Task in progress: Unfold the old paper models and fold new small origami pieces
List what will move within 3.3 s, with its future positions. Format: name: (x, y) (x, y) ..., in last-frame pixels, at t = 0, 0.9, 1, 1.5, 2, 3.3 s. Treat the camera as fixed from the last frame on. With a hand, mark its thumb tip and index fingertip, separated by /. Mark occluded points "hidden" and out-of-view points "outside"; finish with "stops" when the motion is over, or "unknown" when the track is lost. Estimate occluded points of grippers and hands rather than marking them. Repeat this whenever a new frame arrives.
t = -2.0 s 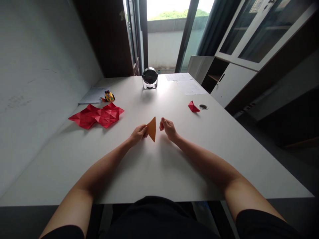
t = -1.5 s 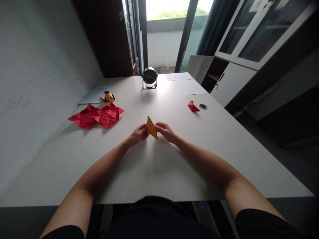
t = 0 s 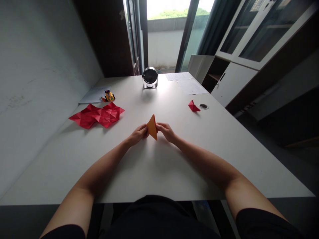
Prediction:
orange origami paper: (153, 127) (150, 129) (150, 129) (152, 130) (156, 131) (149, 133)
right hand: (156, 125)/(155, 130) (152, 131)/(150, 129) stops

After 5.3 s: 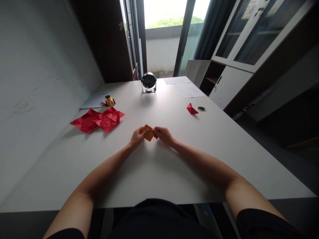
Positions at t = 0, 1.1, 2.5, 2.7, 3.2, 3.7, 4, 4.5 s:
left hand: (149, 130)/(149, 132) (146, 129)/(146, 135) (147, 129)/(148, 135) (147, 129)/(147, 134) (145, 128)/(144, 134) (146, 128)/(146, 134) (143, 128)/(142, 126) (148, 130)/(147, 131)
right hand: (152, 131)/(154, 136) (151, 133)/(155, 138) (151, 134)/(156, 138) (151, 134)/(155, 138) (152, 132)/(153, 135) (152, 137)/(150, 136) (153, 132)/(153, 131) (154, 130)/(155, 129)

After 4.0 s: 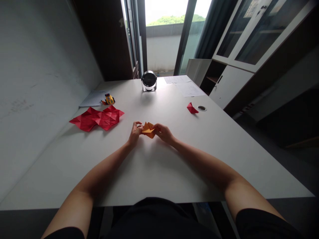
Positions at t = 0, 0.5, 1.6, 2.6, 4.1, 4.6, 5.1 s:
left hand: (143, 126)/(142, 125) (148, 129)/(147, 129) (147, 129)/(148, 129) (148, 129)/(147, 133) stops
right hand: (153, 131)/(152, 130) (154, 129)/(155, 128) (153, 128)/(151, 127) (152, 130)/(158, 135) (151, 132)/(151, 133) (151, 133)/(149, 132) (152, 131)/(152, 134)

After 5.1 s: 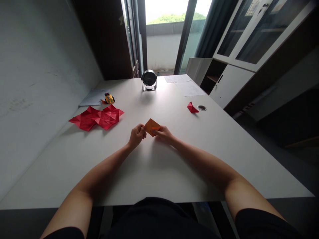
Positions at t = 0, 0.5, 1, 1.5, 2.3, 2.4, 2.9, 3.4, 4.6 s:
orange origami paper: (152, 127) (155, 128) (152, 125) (150, 123) (150, 124) (149, 123) (149, 126) (149, 127) (149, 133)
right hand: (152, 131)/(152, 133) (152, 129)/(153, 134) (152, 129)/(156, 135) (154, 127)/(155, 131) (155, 127)/(155, 126) (154, 127)/(155, 126) (154, 128)/(155, 129) (153, 128)/(153, 126) (151, 130)/(155, 134)

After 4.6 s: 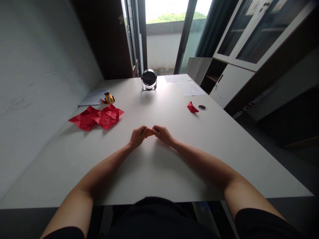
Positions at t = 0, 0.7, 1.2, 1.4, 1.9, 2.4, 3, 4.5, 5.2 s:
orange origami paper: (149, 133) (147, 132) (149, 133) (149, 133) (152, 132) (151, 127) (150, 126) (147, 123) (152, 128)

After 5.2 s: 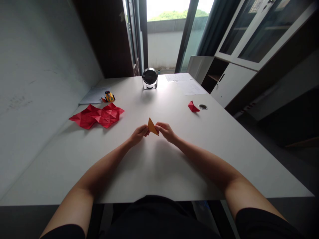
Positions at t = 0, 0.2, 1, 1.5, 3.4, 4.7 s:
orange origami paper: (152, 127) (153, 127) (152, 131) (150, 129) (152, 130) (151, 134)
right hand: (156, 126)/(156, 131) (156, 125)/(156, 127) (156, 127)/(155, 127) (150, 131)/(150, 127) (153, 126)/(156, 132) (152, 132)/(152, 133)

